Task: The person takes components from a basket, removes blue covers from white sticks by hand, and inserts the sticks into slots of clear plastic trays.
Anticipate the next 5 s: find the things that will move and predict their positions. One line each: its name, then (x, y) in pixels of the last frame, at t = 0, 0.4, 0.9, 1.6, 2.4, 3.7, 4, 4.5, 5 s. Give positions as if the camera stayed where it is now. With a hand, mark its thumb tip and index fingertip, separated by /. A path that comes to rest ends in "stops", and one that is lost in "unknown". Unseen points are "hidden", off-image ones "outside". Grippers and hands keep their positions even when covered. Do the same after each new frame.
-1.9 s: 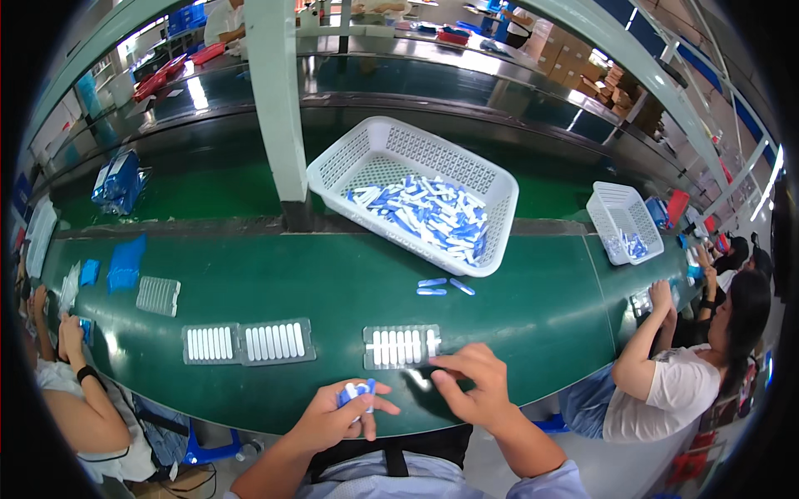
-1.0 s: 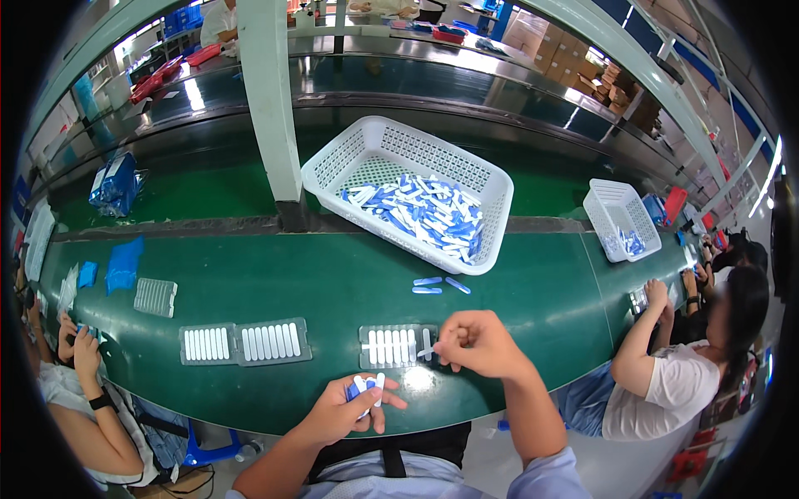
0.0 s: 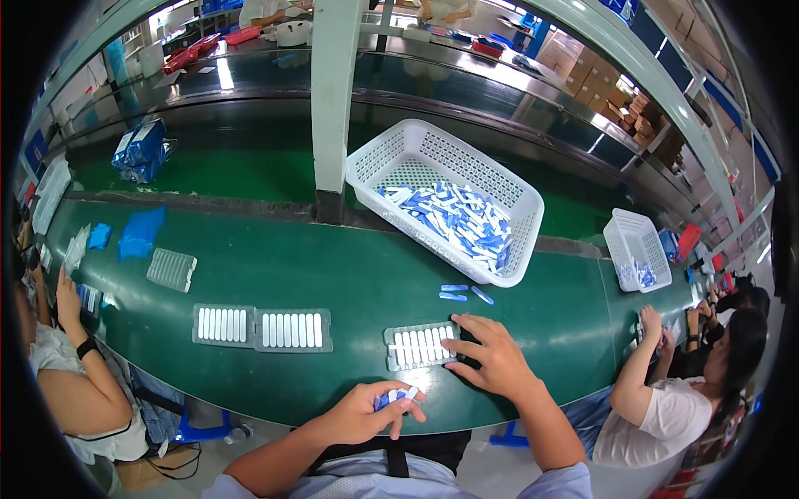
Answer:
clear slotted plastic tray: (422, 346) (372, 330) (290, 331) (239, 323) stops
clear slotted plastic tray: (171, 269) (171, 269) (171, 269) (181, 270) (384, 354) stops
clear slotted plastic tray: (223, 324) (223, 324) (162, 314) (139, 310) stops
clear slotted plastic tray: (293, 331) (293, 331) (225, 326) (180, 318) stops
bunch of blue and white sticks: (395, 398) (409, 406) (409, 406) (307, 391) (321, 394) (346, 410) (350, 408) (345, 397) (352, 406)
left hand: (409, 402)/(424, 398) (420, 410)/(434, 403) (408, 405)/(422, 391) (318, 390)/(328, 384) (336, 406)/(353, 385) (357, 421)/(370, 385) (365, 419)/(375, 385) (357, 407)/(369, 377) (363, 417)/(374, 381)
right hand: (452, 367)/(449, 345) (405, 356)/(402, 333) (321, 357)/(311, 315) (201, 290)/(200, 248) (423, 397)/(418, 348) (387, 399)/(388, 397) (388, 398)/(388, 396) (404, 400)/(406, 398) (383, 405)/(381, 400)

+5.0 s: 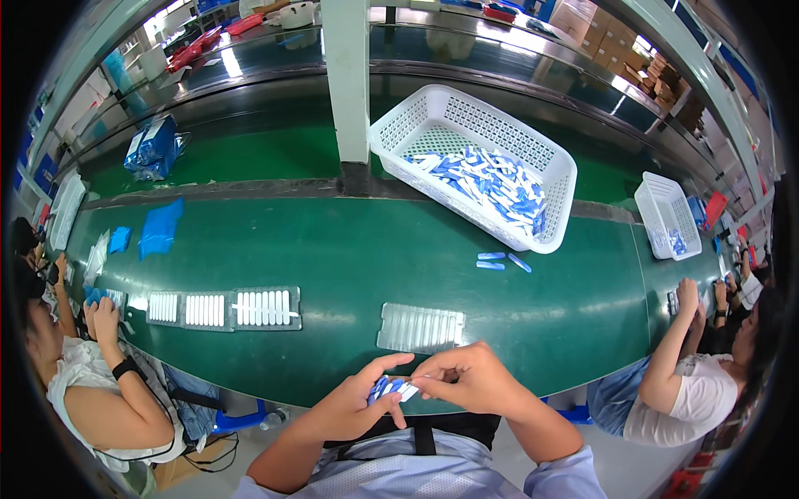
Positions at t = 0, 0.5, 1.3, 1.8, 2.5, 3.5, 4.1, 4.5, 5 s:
bunch of blue and white sticks: (388, 388) (393, 384) (371, 368) (374, 363) (368, 364) (345, 364) (343, 370) (342, 373) (346, 364)
blue and white stick: hidden hidden (412, 379) (412, 370) (424, 363) (402, 385) (414, 395) (406, 366) (395, 328)
left hand: (400, 399)/(410, 360) (404, 389)/(406, 349) (395, 379)/(407, 360) (401, 371)/(409, 360) (394, 365)/(399, 354) (359, 365)/(374, 355) (355, 371)/(369, 362) (355, 373)/(368, 362) (356, 363)/(373, 348)
right hand: (420, 385)/(418, 380) (421, 383)/(420, 377) (448, 390)/(441, 381) (439, 387)/(422, 381) (425, 373)/(419, 362) (423, 384)/(432, 369) (416, 404)/(419, 381) (420, 402)/(422, 388) (402, 322)/(399, 296)

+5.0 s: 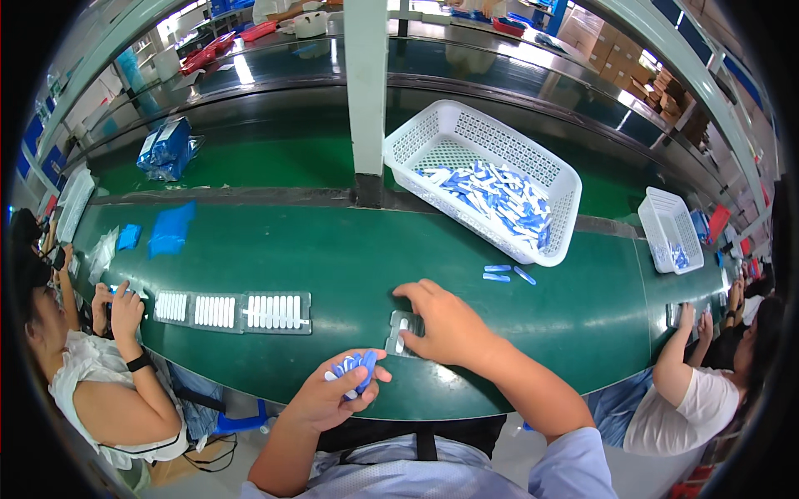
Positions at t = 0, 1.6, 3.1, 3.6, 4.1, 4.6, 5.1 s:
bunch of blue and white sticks: (353, 368) (361, 376) (375, 384) stops
blue and white stick: hidden hidden (416, 360) (434, 338) stops
left hand: (363, 367)/(380, 354) (374, 375)/(390, 369) (393, 383)/(410, 376) (387, 378)/(402, 368) stops
right hand: (409, 329)/(406, 304) (433, 336)/(431, 334) (430, 351)/(429, 348) (439, 356)/(438, 343) (458, 343)/(464, 337) (448, 370)/(442, 353) (443, 400)/(442, 378)

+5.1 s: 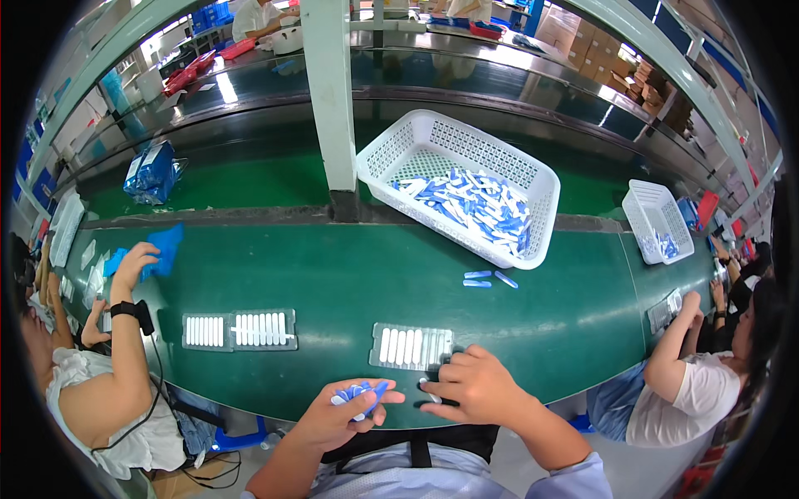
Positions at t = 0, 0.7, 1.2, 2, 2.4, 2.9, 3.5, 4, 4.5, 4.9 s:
bunch of blue and white sticks: (358, 395) (365, 388) (364, 389) (377, 400) (372, 386) (377, 387) (389, 389) (359, 372) (309, 379) (243, 379)
blue and white stick: hidden hidden hidden (412, 389) (428, 343) hidden hidden hidden hidden hidden
blue and white stick: hidden hidden hidden hidden hidden (411, 373) (436, 359) (438, 351) hidden hidden
left hand: (376, 393)/(390, 385) (381, 385)/(398, 377) (382, 388)/(397, 380) (401, 401)/(415, 395) (391, 384)/(405, 376) (400, 386)/(416, 378) (399, 387)/(408, 359) (372, 376)/(385, 353) (325, 375)/(334, 364) (252, 366)/(257, 354)
right hand: (432, 408)/(429, 387) (418, 380)/(423, 360) (436, 362)/(441, 339) (425, 376)/(424, 369) (433, 349)/(422, 326) (422, 364)/(417, 361) (444, 352)/(437, 327) (441, 349)/(442, 318) (429, 385)/(420, 353) (422, 369)/(412, 326)

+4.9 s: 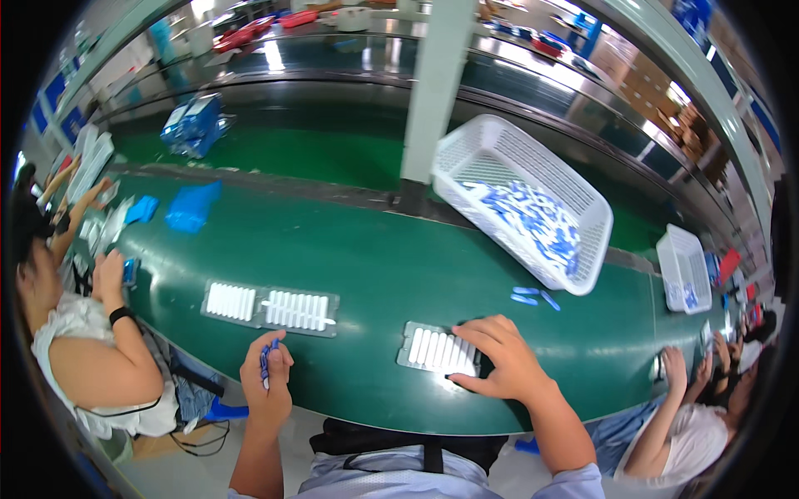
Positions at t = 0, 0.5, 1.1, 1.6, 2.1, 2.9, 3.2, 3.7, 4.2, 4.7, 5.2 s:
clear slotted plastic tray: (439, 351) (359, 316) (329, 321) stops
bunch of blue and white sticks: (267, 361) (206, 355) (266, 380) (265, 398) (273, 399) (279, 405) (279, 389) (294, 362) (297, 366) (221, 346) (225, 339)
left hand: (281, 348)/(287, 336) (207, 346)/(210, 334) (271, 367)/(268, 348) (267, 379)/(262, 363) (275, 380)/(268, 363) (290, 386)/(292, 375) (286, 370)/(291, 355) (290, 345)/(302, 323) (291, 348)/(302, 326) (225, 335)/(224, 317) (228, 329)/(227, 312)
right hand: (459, 376)/(460, 332) (379, 342)/(371, 297) (351, 352)/(347, 306) (337, 369)/(334, 316) (354, 335)/(355, 305) (360, 337)/(363, 296) (387, 325)/(371, 310) (382, 325)/(364, 309) (385, 327)/(366, 310) (346, 326)/(329, 299) (245, 266)/(247, 227)

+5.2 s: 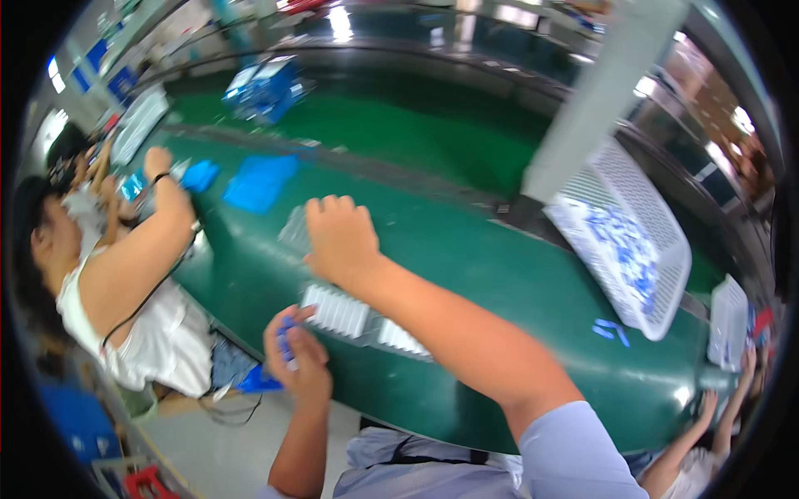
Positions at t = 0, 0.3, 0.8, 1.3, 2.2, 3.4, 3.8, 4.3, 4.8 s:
clear slotted plastic tray: (306, 232) (454, 248) (536, 388) stops
bunch of blue and white sticks: (287, 339) (271, 337) (487, 387) (479, 406) (470, 397) (474, 408) (464, 403) (481, 406) (471, 399)
blue and white stick: hidden hidden hidden (511, 399) (510, 390) (524, 383) stops
blue and white stick: hidden hidden hidden hidden hidden (513, 402) (525, 386) stops
left hand: (292, 329)/(290, 309) (273, 324)/(273, 302) (500, 386)/(508, 369) (502, 414)/(512, 407) (496, 403)/(508, 393) (497, 423)/(508, 407) (478, 410)/(497, 389) (493, 417)/(511, 388) (487, 414)/(500, 390)
right hand: (313, 254)/(318, 212) (455, 275)/(470, 213) (534, 413)/(553, 367) (524, 402)/(521, 390) (533, 381)/(524, 376) (536, 393)/(534, 389) (531, 385)/(532, 360) (549, 393)/(549, 389) (539, 388)/(537, 360)

